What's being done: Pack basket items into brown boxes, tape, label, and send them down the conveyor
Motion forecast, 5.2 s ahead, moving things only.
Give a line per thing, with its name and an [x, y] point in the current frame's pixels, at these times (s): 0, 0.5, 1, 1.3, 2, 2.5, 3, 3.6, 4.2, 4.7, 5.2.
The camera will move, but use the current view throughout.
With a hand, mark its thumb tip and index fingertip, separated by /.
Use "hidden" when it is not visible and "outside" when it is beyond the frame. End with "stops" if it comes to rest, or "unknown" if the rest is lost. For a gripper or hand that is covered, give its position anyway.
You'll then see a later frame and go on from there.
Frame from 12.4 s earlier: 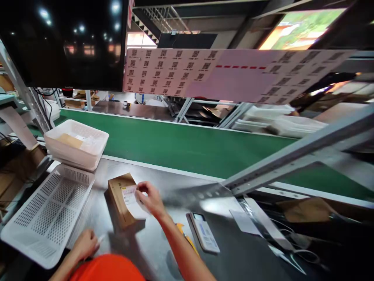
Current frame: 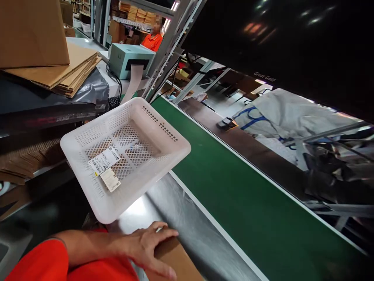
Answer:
small brown cardboard box: [174, 262] [162, 275] outside [149, 261] [156, 265] [147, 265] [149, 270] [148, 268] [141, 257] [137, 257] [136, 258]
yellow tape dispenser: hidden hidden hidden outside outside outside [169, 280] [166, 274] [163, 269] [157, 265] [152, 262]
left hand: outside/[176, 236] [167, 256]/[162, 239] [174, 257]/[178, 257] [140, 249]/[150, 247] [145, 252]/[156, 251] [148, 262]/[155, 249] [162, 247]/[158, 256] [153, 241]/[150, 252] [143, 228]/[141, 238] [136, 228]/[136, 237] [136, 235]/[136, 235]

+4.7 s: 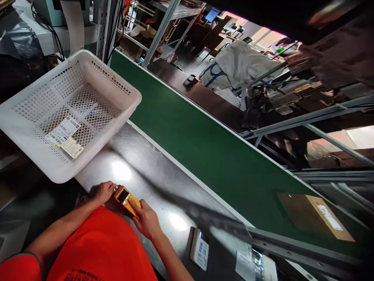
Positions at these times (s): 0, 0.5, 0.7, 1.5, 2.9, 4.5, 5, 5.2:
small brown cardboard box: [117, 203] [116, 204] [117, 205] [118, 195] hidden [113, 189] [129, 190] [129, 190]
folded cream product card: [72, 148] [72, 148] [72, 148] [72, 148] hidden [67, 140] [167, 186] [189, 213]
yellow tape dispenser: [127, 201] [125, 201] [125, 201] [132, 205] [173, 233] hidden [202, 254] [202, 254]
left hand: [114, 184]/[115, 190] [115, 189]/[116, 189] [113, 197]/[119, 187] [114, 201]/[128, 190] unknown
right hand: [135, 216]/[127, 198] [134, 215]/[127, 198] [135, 215]/[128, 198] [143, 227]/[136, 207] [153, 233]/[148, 219] [67, 148]/[65, 139] [169, 183]/[153, 172] [197, 212]/[178, 193]

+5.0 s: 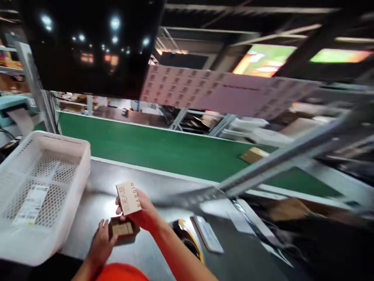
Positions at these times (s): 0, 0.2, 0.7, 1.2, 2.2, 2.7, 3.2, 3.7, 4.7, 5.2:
small brown cardboard box: [123, 229] [125, 229] [128, 232] [130, 222] stops
folded cream product card: [129, 197] [146, 209] [138, 224] [136, 228] [141, 232] [144, 235] [144, 236] stops
left hand: [114, 236]/[109, 221] [116, 229]/[114, 223] [117, 231]/[118, 223] [146, 234]/[134, 213] [131, 224]/[144, 229] [132, 226]/[146, 230] [131, 227]/[148, 232] [129, 229]/[145, 234] [129, 232]/[143, 234] [134, 235]/[145, 234]
right hand: [125, 194]/[118, 193] [152, 203]/[141, 198] [140, 221]/[139, 221] [141, 221]/[141, 225] [160, 227]/[151, 227] [164, 227]/[157, 231] [163, 227]/[156, 233] [162, 228]/[157, 233] [161, 231]/[155, 234] [162, 232]/[155, 235]

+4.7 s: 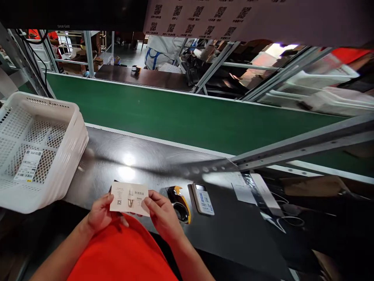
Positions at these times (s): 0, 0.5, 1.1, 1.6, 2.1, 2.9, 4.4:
small brown cardboard box: [115, 187] [115, 187] [115, 187] [115, 187] [115, 187] [123, 195] [126, 195]
left hand: [114, 194]/[127, 197] [116, 198]/[129, 197] [123, 207]/[129, 191] [126, 201]/[131, 194] [127, 201]/[132, 194] [113, 184]/[115, 182] [117, 185]/[118, 188]
right hand: [144, 197]/[139, 198] [146, 198]/[140, 199] [145, 207]/[136, 200] [132, 208]/[126, 202] [132, 207]/[127, 200] [139, 197]/[134, 192] [135, 207]/[132, 197]

